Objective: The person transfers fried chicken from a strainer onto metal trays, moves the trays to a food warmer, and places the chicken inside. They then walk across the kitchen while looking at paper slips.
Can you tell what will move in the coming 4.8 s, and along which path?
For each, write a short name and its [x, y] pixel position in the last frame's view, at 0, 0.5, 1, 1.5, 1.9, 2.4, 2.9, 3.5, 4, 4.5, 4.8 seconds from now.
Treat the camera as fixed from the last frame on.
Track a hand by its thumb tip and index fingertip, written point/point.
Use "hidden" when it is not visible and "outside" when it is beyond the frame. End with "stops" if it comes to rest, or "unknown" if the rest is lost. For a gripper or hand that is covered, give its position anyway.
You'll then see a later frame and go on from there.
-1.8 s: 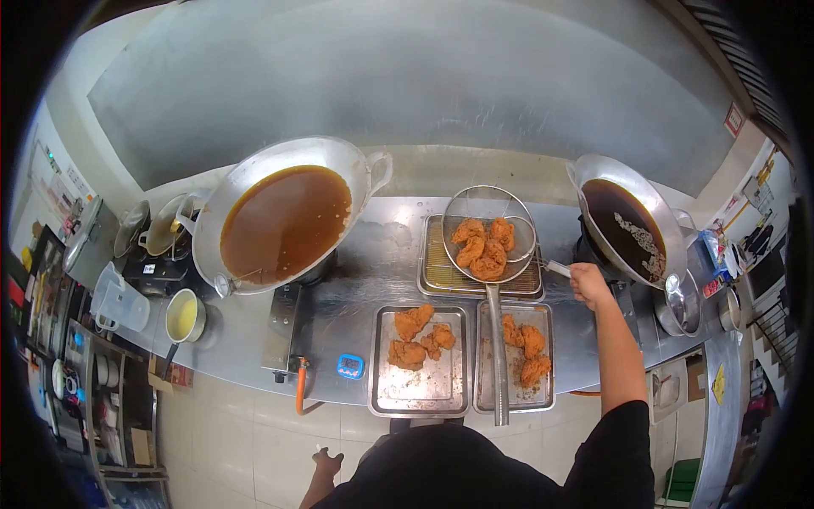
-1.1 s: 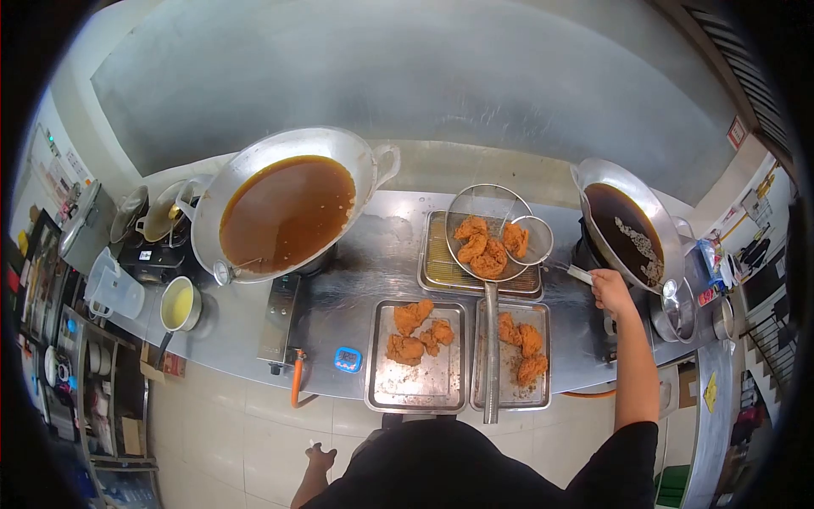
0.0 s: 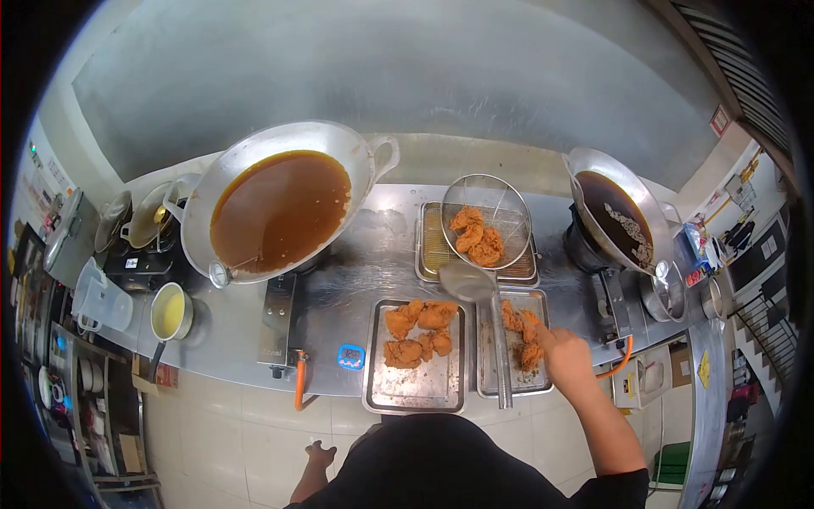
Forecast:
small mesh skimmer: [467, 281] [514, 224] [505, 245] [504, 248] [507, 255] [543, 266] [541, 304] [552, 301] [566, 249] [515, 239] [514, 240]
round fried chicken piece: [487, 249] [487, 249] [487, 249] [491, 249] [494, 254] [534, 265] [530, 305] [526, 311] stops
white paper slips: hidden hidden [310, 429] [313, 431] [315, 433] hidden hidden hidden hidden [352, 481] [350, 475]
left hand: [338, 449]/[318, 442] [335, 446]/[316, 437] [337, 437]/[318, 431] [340, 438]/[322, 435] [339, 439]/[320, 436] [334, 445]/[318, 434] [332, 426]/[317, 418] [346, 445]/[328, 436] [362, 450]/[342, 447] [375, 479]/[355, 477] [376, 472]/[355, 471]
right hand: [550, 345]/[545, 332] [559, 272]/[558, 266] [560, 271]/[557, 272] [563, 275]/[563, 274] [572, 288]/[569, 286] [595, 328]/[587, 327] [590, 373]/[588, 365] [602, 374]/[601, 359] [611, 326]/[609, 316] [537, 281]/[536, 283] [548, 272]/[541, 269]

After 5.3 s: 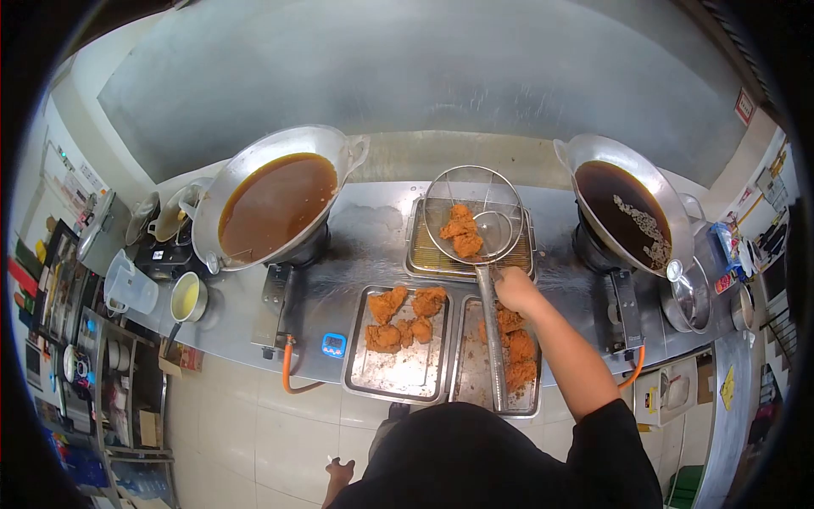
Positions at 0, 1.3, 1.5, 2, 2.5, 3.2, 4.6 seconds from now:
small mesh skimmer: [491, 233] [535, 277] [543, 321] [532, 334] [551, 301] [486, 229] [440, 253]
oblong fried chicken piece: [458, 223] [533, 291] [539, 332] [507, 348] stops
fried chicken drumstick cluster: [467, 241] [467, 241] [467, 241] [467, 241] [467, 241] [467, 241] [437, 252]
white paper slips: [331, 459] hidden hidden hidden hidden [316, 444] [297, 426]
left hand: [353, 461]/[337, 460] [337, 437]/[324, 427] [332, 428]/[320, 415] [322, 417]/[310, 404] [329, 426]/[317, 415] [339, 451]/[325, 446] [317, 433]/[303, 428]
right hand: [499, 280]/[500, 283] [593, 361]/[585, 339] [583, 413]/[577, 387] [529, 445]/[542, 416] [560, 416]/[569, 385] [492, 287]/[493, 276] [481, 318]/[476, 297]

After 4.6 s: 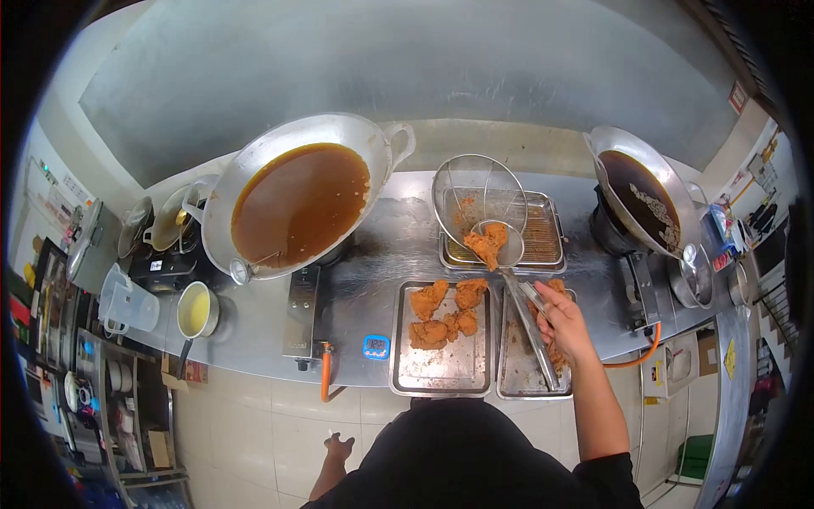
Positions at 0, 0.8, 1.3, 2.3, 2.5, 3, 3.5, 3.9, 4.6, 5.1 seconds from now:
small mesh skimmer: [497, 246] [451, 289] [467, 297] [476, 294] [474, 290] [459, 284] [469, 214] [486, 211] stops
fried chicken drumstick cluster: [486, 244] [437, 301] [449, 308] [459, 315] [458, 315] [455, 313] [467, 315] stops
white paper slips: [332, 434] hidden hidden hidden hidden hidden hidden [341, 448] [350, 420] [431, 415]
left hand: [355, 439]/[337, 435] [344, 435]/[327, 429] [342, 436]/[326, 431] [342, 432]/[327, 428] [343, 432]/[328, 428] [346, 437]/[331, 433] [348, 437]/[333, 433] [343, 441]/[333, 431] [354, 425]/[346, 410] [437, 420]/[423, 401]
right hand: [547, 308]/[537, 287] [513, 384]/[507, 354] [530, 391]/[526, 367] [523, 383]/[519, 358] [520, 377]/[517, 358] [510, 357]/[504, 331] [538, 274]/[538, 255] [554, 294]/[565, 275] [566, 413]/[568, 408] [564, 397]/[561, 393]

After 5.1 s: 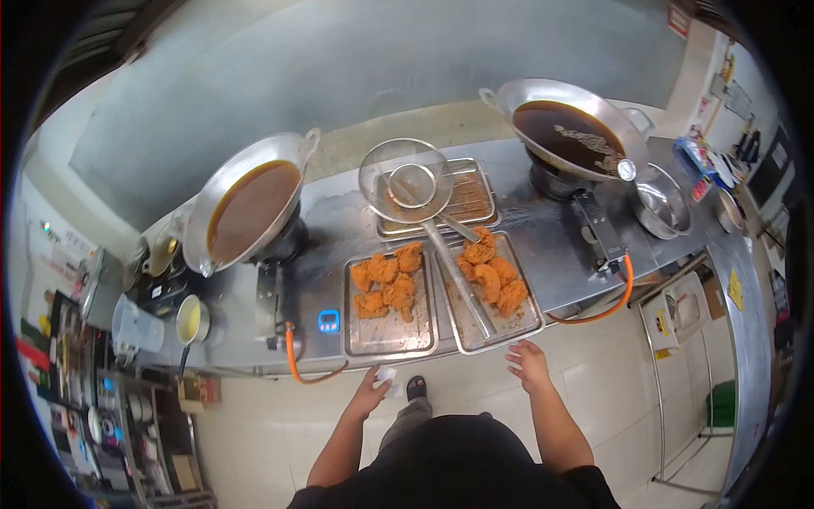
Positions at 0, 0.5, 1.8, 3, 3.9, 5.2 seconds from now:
wide metal tray: [389, 304] [389, 304] [389, 304] [389, 315] [391, 356] [288, 504]
crumb-covered metal tray: [490, 291] [490, 291] [490, 291] [494, 297] [515, 329] [457, 393]
round fried chicken piece: [478, 246] [478, 246] [478, 246] [482, 255] [499, 287] [408, 350]
oblong fried chicken piece: [487, 280] [487, 280] [487, 280] [495, 288] [518, 321] [461, 396]
fried chicken drumstick cluster: [403, 280] [403, 280] [403, 280] [400, 289] [403, 330] [287, 483]
white paper slips: [385, 379] [386, 381] [353, 390] hidden hidden hidden
left hand: [389, 382]/[378, 368] [376, 380]/[364, 369] [349, 383]/[351, 380] [383, 361]/[387, 363] [389, 401]/[398, 391] outside
right hand: [517, 347]/[517, 345] [517, 360]/[513, 356] [509, 363]/[507, 362] [527, 333]/[520, 328] [550, 364]/[544, 353] [532, 431]/[519, 422]

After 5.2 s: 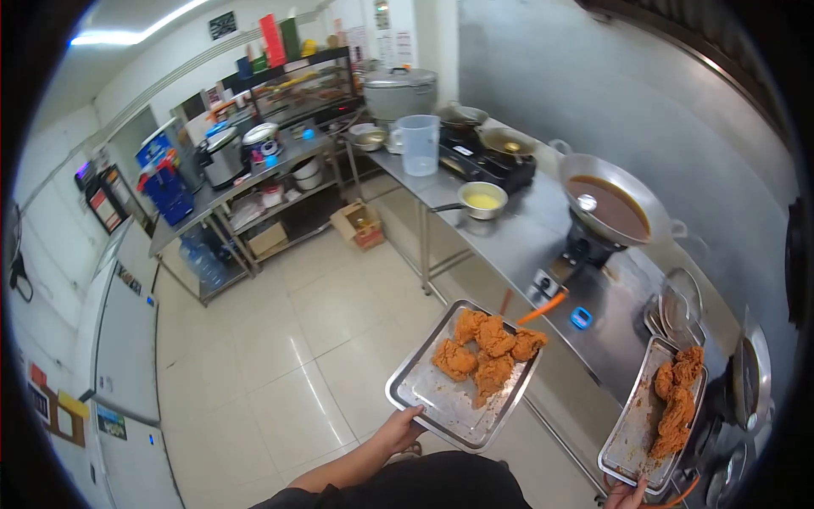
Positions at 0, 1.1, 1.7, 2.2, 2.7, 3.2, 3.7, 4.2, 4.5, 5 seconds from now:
wide metal tray: [464, 375] [228, 256] [216, 189] [236, 153] [245, 137] [246, 137] [245, 144] [249, 134] [251, 127] [260, 117]
crumb-covered metal tray: [653, 415] [341, 188] [307, 165] [308, 155] [299, 145] stops
round fried chicken piece: [687, 365] [332, 164] [302, 152] [303, 147] [297, 137] stops
oblong fried chicken piece: [675, 407] [337, 178] [303, 158] [305, 150] [297, 141] stops
fried chicken drumstick cluster: [504, 364] [230, 232] [218, 172] [237, 140] [248, 126] [249, 128] [246, 136] [249, 126] [253, 119] [264, 107]
sliding glass warmer door: hidden [276, 99] [276, 99] [276, 99] [276, 99] [276, 99] [276, 99] [273, 100] [289, 94] [318, 79]
left hand: [423, 405]/[432, 398] [228, 293]/[231, 290] [214, 213]/[216, 214] [236, 168]/[236, 172] [242, 149]/[243, 154] [243, 148]/[242, 154] [251, 153]/[249, 158] [253, 141]/[251, 148] [254, 133]/[252, 142] [259, 124]/[259, 130]
right hand: [642, 475]/[639, 466] [357, 197]/[359, 192] [313, 167]/[316, 165] [314, 154]/[315, 155] [308, 148]/[309, 151] [319, 130]/[323, 128] [310, 126]/[313, 122] [266, 105]/[261, 104] [277, 101]/[273, 99] [305, 91]/[302, 87]

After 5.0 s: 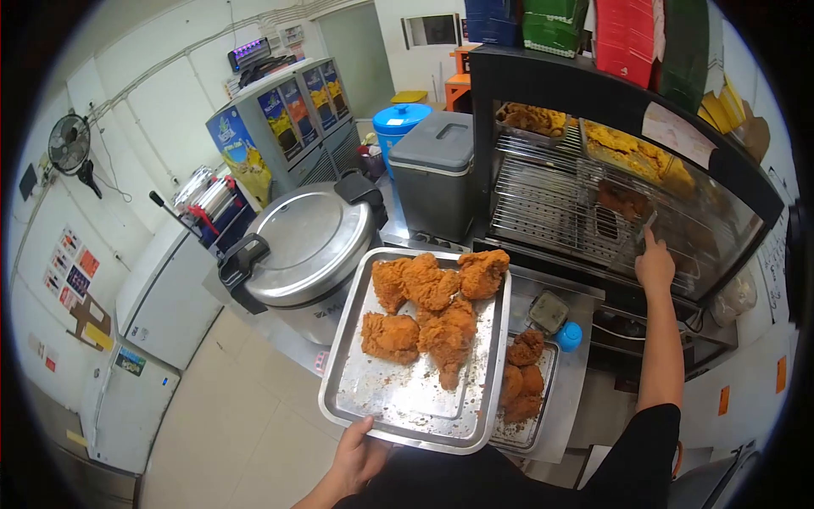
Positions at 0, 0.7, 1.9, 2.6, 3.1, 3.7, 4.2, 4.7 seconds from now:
wide metal tray: [417, 349] [541, 269] [549, 193] [547, 181] stops
crumb-covered metal tray: [521, 394] [521, 394] [521, 394] [509, 389] [506, 392] [500, 410] [502, 428] [536, 400]
round fried chicken piece: [527, 347] [527, 347] [527, 347] [527, 348] [528, 348] [528, 370] [526, 382] [563, 348]
oblong fried chicken piece: [511, 383] [511, 383] [511, 383] [512, 384] [512, 385] [506, 404] [505, 422] [543, 392]
fried chicken drumstick cluster: [460, 314] [575, 243] [568, 182] stops
white paper slips: hidden hidden hidden [553, 347] [414, 416] [327, 440] [321, 431] [335, 422]
left hand: [372, 419]/[384, 395] [505, 313]/[517, 303] [552, 214]/[512, 223] [551, 359]/[553, 343] [409, 428]/[420, 412] [323, 449]/[331, 432] [316, 443]/[323, 425] [329, 435]/[337, 412]
right hand: [643, 256]/[646, 228] [610, 390]/[618, 374] [563, 446]/[569, 434] [524, 451]/[523, 451] [528, 449]/[526, 451] [512, 464]/[516, 462] [516, 482]/[518, 478] [550, 463]/[552, 458]

